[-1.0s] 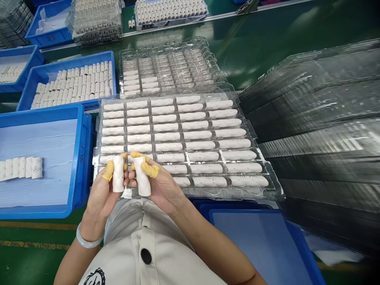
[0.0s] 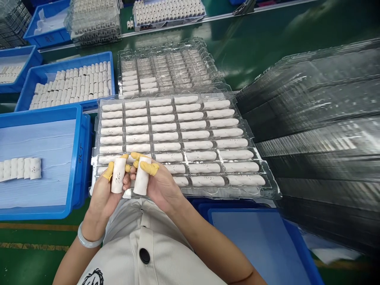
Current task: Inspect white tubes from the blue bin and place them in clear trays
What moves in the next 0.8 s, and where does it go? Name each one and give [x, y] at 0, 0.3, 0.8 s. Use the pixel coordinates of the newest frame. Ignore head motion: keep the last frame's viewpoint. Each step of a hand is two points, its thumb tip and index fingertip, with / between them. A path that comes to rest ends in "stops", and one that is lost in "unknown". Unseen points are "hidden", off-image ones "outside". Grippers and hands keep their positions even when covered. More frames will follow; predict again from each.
white tube: [118, 175] [126, 174] [207, 106]
white tube: [142, 176] [144, 179] [223, 108]
left hand: [114, 160]/[128, 160] [122, 163]/[127, 156] [111, 164]/[113, 156]
right hand: [139, 161]/[134, 159] [127, 171]/[133, 161] [204, 112]/[203, 99]

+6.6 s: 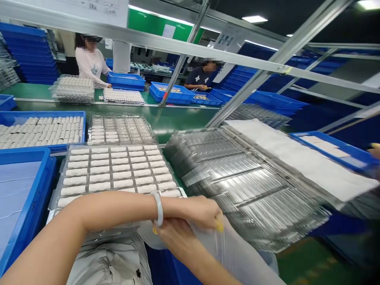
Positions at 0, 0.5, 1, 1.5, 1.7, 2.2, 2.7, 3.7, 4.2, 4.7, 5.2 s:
white tube: hidden [186, 194] [161, 149] hidden hidden hidden hidden hidden hidden hidden hidden
white foam sheet: [232, 249] [160, 185] [147, 192] [128, 189] [126, 188] [126, 186] [129, 184] [136, 178] stops
clear plastic tray: [240, 178] [240, 178] [240, 178] [240, 178] [240, 178] [240, 178] [240, 178] [240, 178] [240, 178] [261, 172] [254, 170]
right hand: [152, 208]/[149, 209] [177, 189]/[176, 175] [155, 147]/[153, 140] [143, 141]/[143, 136] [146, 137]/[147, 131] [148, 141]/[150, 141] [157, 142]/[159, 140] [270, 222]/[262, 218] [265, 246]/[250, 239] [282, 244]/[271, 247] [299, 248]/[281, 242]

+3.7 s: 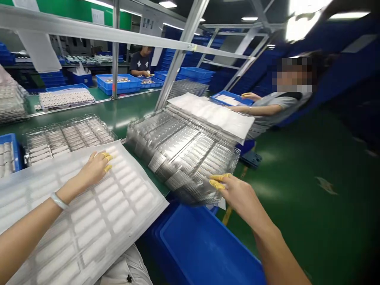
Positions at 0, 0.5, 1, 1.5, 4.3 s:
clear plastic tray: [187, 149] [187, 149] [187, 150] [185, 150] [183, 170]
left hand: [108, 165]/[111, 159] [114, 155]/[114, 149] [161, 175]/[163, 172] [173, 184]/[182, 175] [125, 120]/[131, 119]
right hand: [212, 182]/[208, 180] [214, 203]/[205, 201] [223, 196]/[218, 201] [232, 194]/[222, 195] [180, 222]/[174, 217]

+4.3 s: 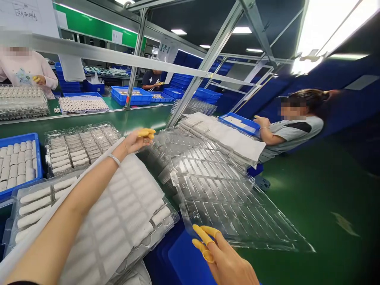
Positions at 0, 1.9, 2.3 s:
white foam sheet: [101, 218] [102, 219] [92, 223]
clear plastic tray: [220, 194] [214, 186] [214, 186]
left hand: [149, 133]/[154, 133] [87, 161]/[87, 157] [82, 160]/[79, 160]
right hand: [206, 246]/[198, 240] [160, 225]/[149, 226] [161, 229]/[151, 235]

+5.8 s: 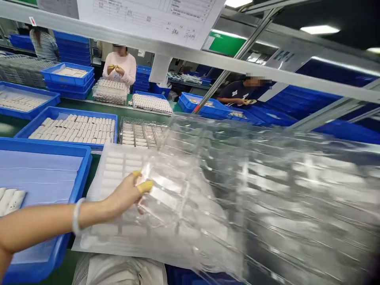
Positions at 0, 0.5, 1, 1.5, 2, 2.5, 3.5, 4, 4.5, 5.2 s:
white tube: hidden [230, 208] [185, 176] [120, 217] [160, 218] [167, 209] [79, 222] [41, 192] [65, 186] [73, 245]
clear plastic tray: [261, 202] [165, 200] [160, 203] [168, 199] stops
left hand: [154, 185]/[149, 183] [100, 209]/[99, 205] [90, 205]/[85, 191] [127, 217]/[121, 195] [140, 213]/[147, 203] [153, 192]/[145, 190] [81, 201]/[89, 194] [56, 186]/[67, 182] [75, 182]/[82, 177] [74, 217]/[87, 199]

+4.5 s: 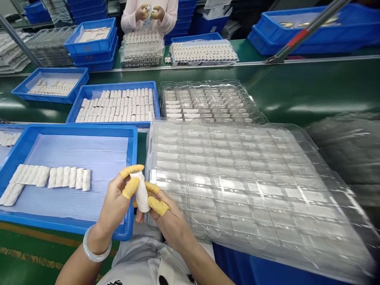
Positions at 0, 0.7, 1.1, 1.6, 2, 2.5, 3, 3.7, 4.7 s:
white tube: [140, 192] [175, 257] [190, 272] [155, 239] [173, 132] [166, 132] [171, 133] stops
white tube: [87, 180] [87, 180] [87, 180] [87, 180] [87, 180] [87, 176] [106, 175] [148, 202] [173, 215]
white tube: [80, 178] [80, 178] [80, 178] [80, 178] [80, 178] [77, 176] [102, 181] [121, 202] [150, 216]
left hand: [139, 178]/[141, 168] [155, 222]/[160, 199] [171, 246]/[170, 213] [137, 206]/[145, 197] [104, 191]/[104, 179] [88, 176]/[83, 172] [108, 184]/[104, 169] [127, 211]/[129, 197] [150, 218]/[156, 200]
right hand: [147, 194]/[136, 188] [189, 256]/[163, 226] [178, 276]/[180, 242] [157, 240]/[149, 225] [180, 137]/[173, 130] [176, 143]/[170, 136] [167, 212]/[155, 194] [143, 210]/[141, 186] [169, 216]/[163, 200]

